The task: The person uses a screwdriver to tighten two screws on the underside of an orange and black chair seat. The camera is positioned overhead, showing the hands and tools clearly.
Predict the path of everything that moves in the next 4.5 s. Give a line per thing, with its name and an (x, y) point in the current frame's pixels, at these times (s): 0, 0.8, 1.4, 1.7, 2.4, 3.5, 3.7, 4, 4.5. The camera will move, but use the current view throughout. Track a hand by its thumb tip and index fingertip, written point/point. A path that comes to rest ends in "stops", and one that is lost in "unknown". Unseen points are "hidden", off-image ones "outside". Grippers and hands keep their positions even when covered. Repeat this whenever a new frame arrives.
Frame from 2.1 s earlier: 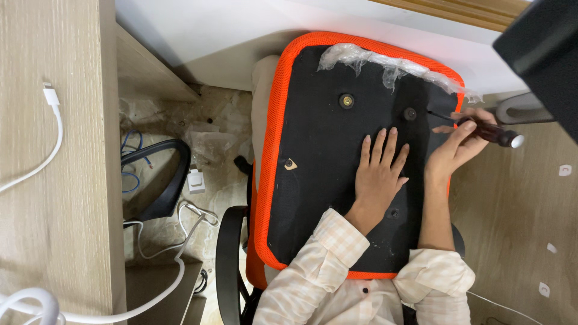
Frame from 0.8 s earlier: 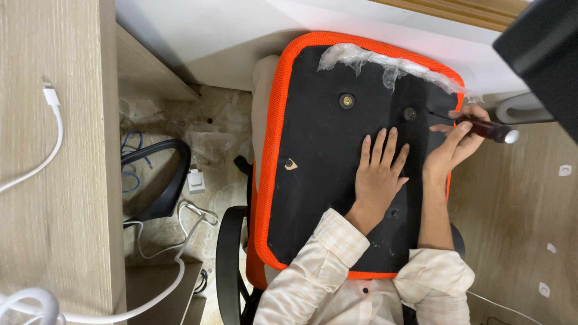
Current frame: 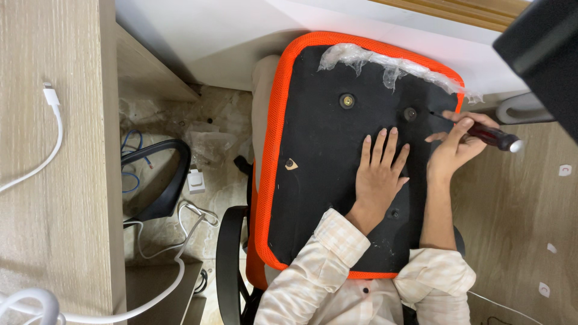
right hand: (468, 117)/(476, 114) (481, 130)/(498, 114) (474, 125)/(492, 113) (476, 126)/(495, 113) (467, 131)/(492, 116) (463, 123)/(477, 115) (466, 125)/(481, 117) (478, 128)/(496, 115) (476, 123)/(482, 118)

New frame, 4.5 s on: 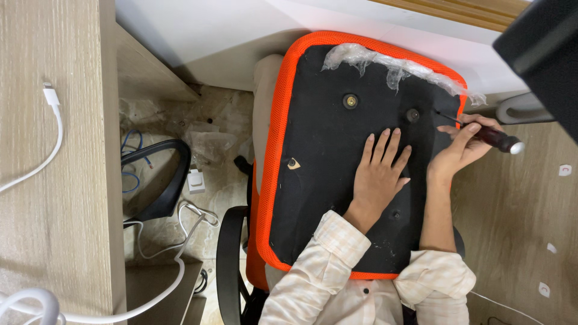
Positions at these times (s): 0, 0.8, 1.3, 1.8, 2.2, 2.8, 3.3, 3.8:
screwdriver with dark red handle: (486, 134) (482, 128) (481, 132) (481, 135) (481, 136) (478, 116) (481, 106) (474, 95)
left hand: (409, 180)/(411, 146) (410, 168)/(405, 133) (409, 166)/(404, 131) (409, 166)/(404, 132) (410, 166)/(405, 133) (409, 165)/(404, 133) (407, 165)/(403, 132) (405, 162)/(401, 131)
right hand: (476, 123)/(482, 118) (478, 127)/(482, 113) (476, 131)/(480, 118) (474, 134)/(478, 121) (474, 135)/(478, 121) (487, 122)/(475, 103) (500, 116)/(485, 98) (491, 105)/(461, 92)

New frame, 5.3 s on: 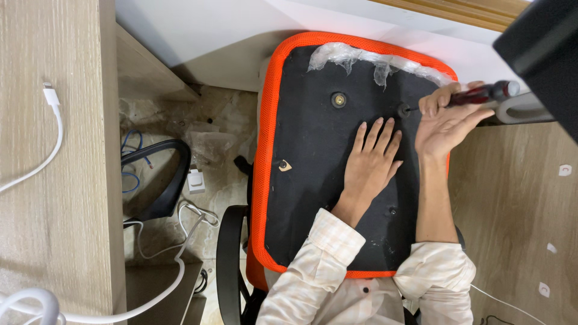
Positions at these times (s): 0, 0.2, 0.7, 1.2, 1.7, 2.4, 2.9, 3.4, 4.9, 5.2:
screwdriver with dark red handle: (469, 97) (471, 96) (462, 105) (461, 112) (467, 112) (463, 108) (461, 106) (461, 105) (448, 112) (440, 118)
right hand: (494, 113)/(468, 89) (479, 98)/(476, 82) (469, 106)/(514, 90) (470, 113)/(506, 103) (475, 111)/(520, 101) (467, 111)/(506, 97) (459, 106)/(503, 90) (466, 107)/(506, 92) (437, 112)/(487, 109) (432, 116)/(477, 116)

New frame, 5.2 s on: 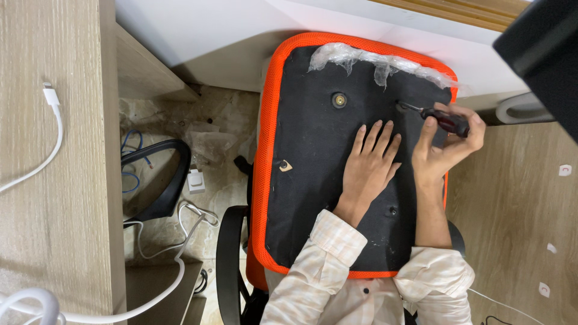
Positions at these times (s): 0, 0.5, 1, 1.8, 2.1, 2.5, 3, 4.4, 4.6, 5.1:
screwdriver with dark red handle: (440, 117) (442, 127) (464, 148) (427, 125) (380, 104) (384, 101) (367, 91) (352, 113) (359, 111) (374, 114)
left hand: (399, 163)/(399, 136) (401, 165)/(398, 136) (402, 147)/(396, 120) (340, 130)/(326, 95) (337, 134)/(325, 102) unknown
right hand: (432, 116)/(477, 116) (436, 127)/(481, 129) (459, 148)/(520, 163) (421, 129)/(486, 125) (371, 106)/(408, 86) (376, 102)/(419, 84) (364, 94)/(388, 72) (345, 120)/(359, 113) (352, 114)/(367, 107) (371, 118)/(399, 110)

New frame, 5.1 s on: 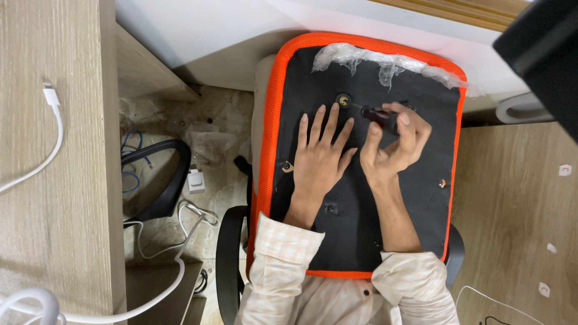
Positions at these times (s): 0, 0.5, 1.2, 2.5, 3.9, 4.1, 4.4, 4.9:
screwdriver with dark red handle: (378, 116) (377, 117) (362, 124) (379, 120) (380, 121) (386, 119) (380, 121) (385, 117)
right hand: (376, 120)/(404, 113) (375, 124)/(398, 116) (357, 134)/(375, 126) (379, 129)/(414, 120) (375, 134)/(410, 122) (388, 129)/(423, 114) (378, 131)/(412, 121) (388, 130)/(421, 117)

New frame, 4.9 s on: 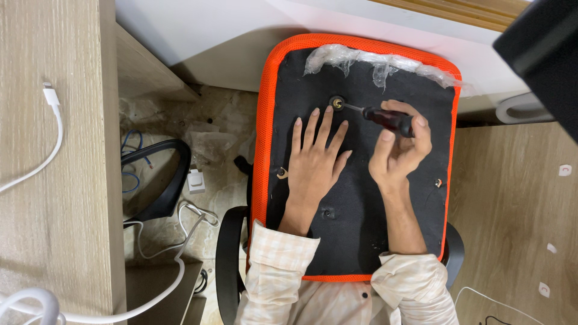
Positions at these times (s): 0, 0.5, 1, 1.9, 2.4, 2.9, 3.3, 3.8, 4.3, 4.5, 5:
screwdriver with dark red handle: (384, 118) (387, 118) (385, 119) (386, 126) (379, 126) (385, 111) (379, 115) (390, 116) (379, 114) (370, 118) (380, 116)
right hand: (387, 131)/(420, 118) (389, 133)/(426, 117) (385, 129)/(420, 116) (386, 132)/(427, 124) (380, 134)/(410, 126) (389, 121)/(423, 102) (378, 119)/(410, 113) (393, 124)/(434, 111) (379, 121)/(412, 112) (372, 129)/(398, 117) (386, 130)/(415, 113)

